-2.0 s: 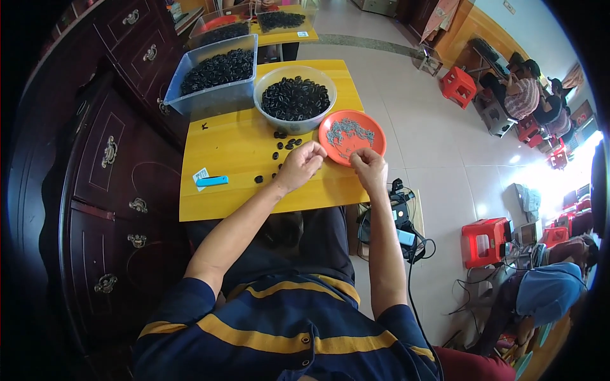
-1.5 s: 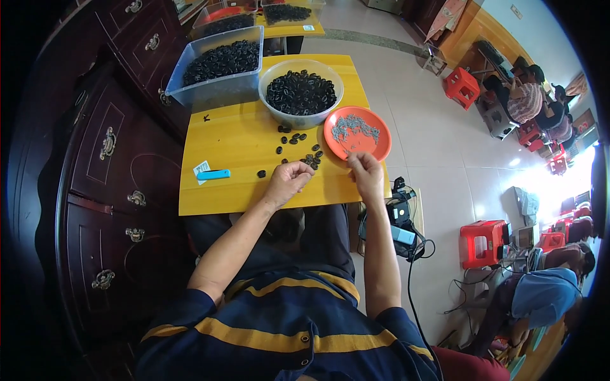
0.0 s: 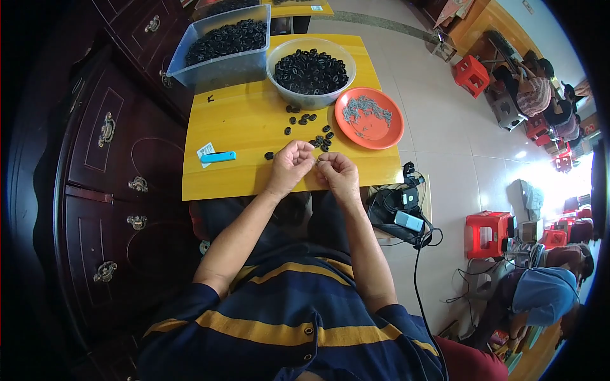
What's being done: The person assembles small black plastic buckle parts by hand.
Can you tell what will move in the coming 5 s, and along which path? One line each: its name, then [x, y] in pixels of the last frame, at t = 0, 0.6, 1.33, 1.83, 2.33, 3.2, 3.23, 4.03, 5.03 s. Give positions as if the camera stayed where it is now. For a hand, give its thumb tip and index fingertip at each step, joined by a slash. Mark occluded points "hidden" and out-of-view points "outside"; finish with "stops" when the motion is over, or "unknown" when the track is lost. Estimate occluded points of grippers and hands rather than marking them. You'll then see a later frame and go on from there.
black oval buckle body: [319, 162] [319, 162] [346, 156] [345, 156] [332, 160] [325, 160] [325, 160] [331, 159] [321, 165]
left hand: [312, 159]/[311, 150] [313, 158]/[311, 148] [321, 154]/[326, 144] [320, 155]/[321, 151] [312, 151]/[316, 147] [317, 161]/[320, 151] [317, 161]/[321, 151] [329, 164]/[333, 145] [319, 168]/[319, 159]
right hand: [321, 162]/[320, 159] [320, 161]/[320, 159] [346, 155]/[346, 151] [344, 154]/[344, 151] [331, 160]/[330, 157] [326, 160]/[326, 157] [326, 160]/[326, 157] [334, 157]/[329, 159] [328, 161]/[324, 166]

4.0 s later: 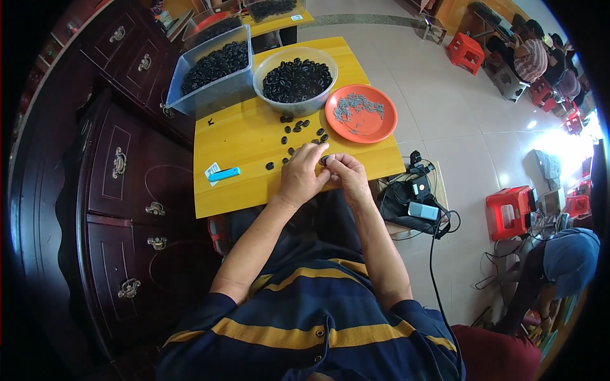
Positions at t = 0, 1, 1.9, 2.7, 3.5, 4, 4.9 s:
black oval buckle body: [325, 160] [318, 167] [260, 167] stops
left hand: [327, 165]/[326, 146] [318, 171]/[316, 162] [265, 171]/[259, 162] [315, 146]/[313, 143] [340, 133]/[339, 135] [361, 118]/[361, 117] [345, 131]/[347, 127]
right hand: [331, 158]/[327, 161] [327, 162]/[324, 168] [305, 162]/[305, 158] [329, 155]/[330, 150] [341, 148]/[343, 149] [334, 154]/[336, 150] [336, 154]/[338, 150]

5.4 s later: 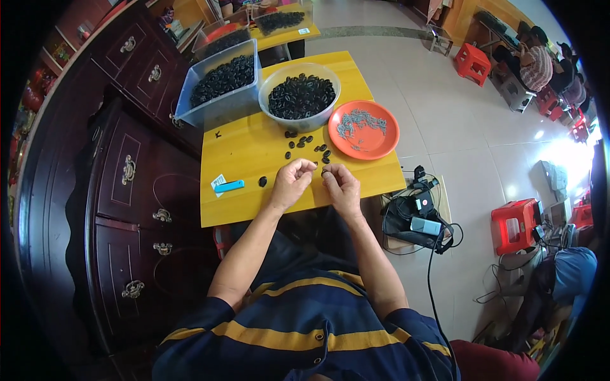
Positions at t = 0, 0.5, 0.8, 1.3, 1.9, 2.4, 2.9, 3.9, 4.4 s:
black oval buckle body: [324, 171] [322, 176] [323, 176] [323, 175] [328, 171] [328, 172] [329, 170] [338, 166] [339, 165]
black buckle insert: hidden hidden hidden hidden hidden [303, 169] [316, 172] [336, 183] hidden
left hand: [310, 173]/[314, 169] [315, 172]/[313, 163] [317, 172]/[315, 163] [316, 174]/[317, 162] [295, 170]/[297, 159] [303, 172]/[299, 168] [314, 173]/[318, 164] [334, 182]/[334, 178] [342, 197]/[346, 191]
right hand: [326, 174]/[326, 170] [324, 177]/[326, 173] [325, 177]/[327, 172] [325, 177]/[326, 173] [330, 172]/[331, 169] [329, 173]/[331, 170] [332, 171]/[333, 166] [341, 165]/[342, 162] [342, 164]/[344, 161]

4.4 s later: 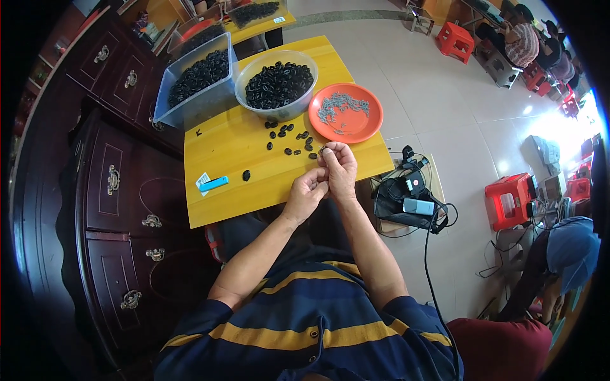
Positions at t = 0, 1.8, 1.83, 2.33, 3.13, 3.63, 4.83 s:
black oval buckle body: [323, 150] [311, 159] [311, 159] [310, 159] stops
left hand: [329, 183]/[333, 177] [302, 158]/[306, 152] [302, 158]/[307, 152] [312, 170]/[310, 148] [311, 170]/[309, 155] [309, 167]/[310, 155] [307, 165]/[309, 155]
right hand: [327, 150]/[328, 146] [313, 158]/[312, 157] [312, 159]/[312, 158] [315, 156]/[312, 160] [315, 156]/[308, 162] stops

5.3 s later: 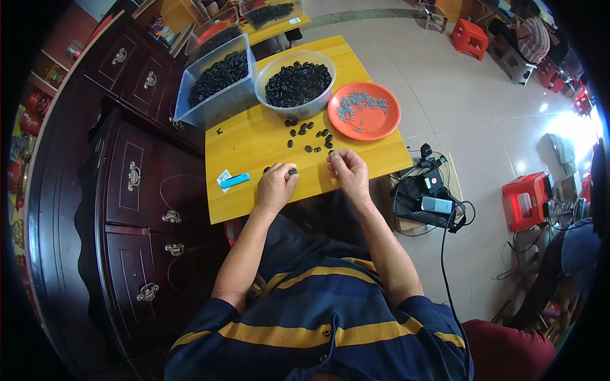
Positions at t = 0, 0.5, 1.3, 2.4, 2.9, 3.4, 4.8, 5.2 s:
black oval buckle body: [293, 171] [267, 169] hidden hidden hidden hidden [278, 167] [278, 167]
black oval buckle body: hidden hidden hidden hidden hidden hidden [355, 149] [337, 156]
left hand: [297, 175]/[295, 166] [288, 181]/[284, 168] [350, 124]/[348, 121] [356, 124]/[355, 122] [353, 118]/[353, 113] [350, 119]/[354, 118] [337, 155]/[339, 151] [332, 162]/[334, 159]
right hand: [334, 155]/[331, 159] [322, 150]/[321, 149] [358, 153]/[360, 151] [354, 157]/[357, 156] [355, 156]/[358, 153] [358, 151]/[357, 151] [353, 151]/[352, 149] [341, 156]/[339, 155]

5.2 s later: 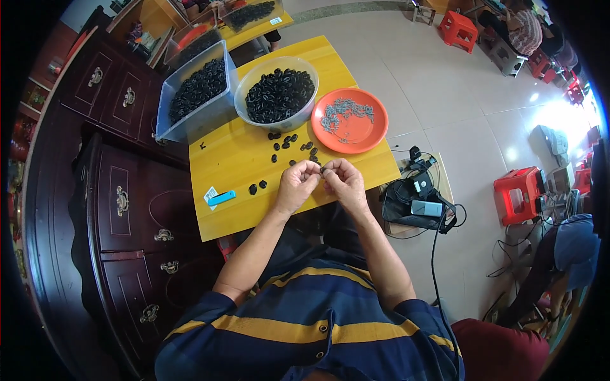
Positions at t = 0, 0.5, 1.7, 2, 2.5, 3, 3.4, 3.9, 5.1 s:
black buckle insert: hidden hidden hidden hidden [294, 163] [298, 163] [301, 160] [303, 163] [311, 171]
left hand: [318, 175]/[320, 172] [314, 170]/[317, 166] [319, 168]/[319, 163] [318, 167]/[319, 161] [287, 166]/[288, 156] [298, 167]/[295, 162] [303, 163]/[305, 156] [304, 165]/[305, 160] [310, 177]/[313, 166]

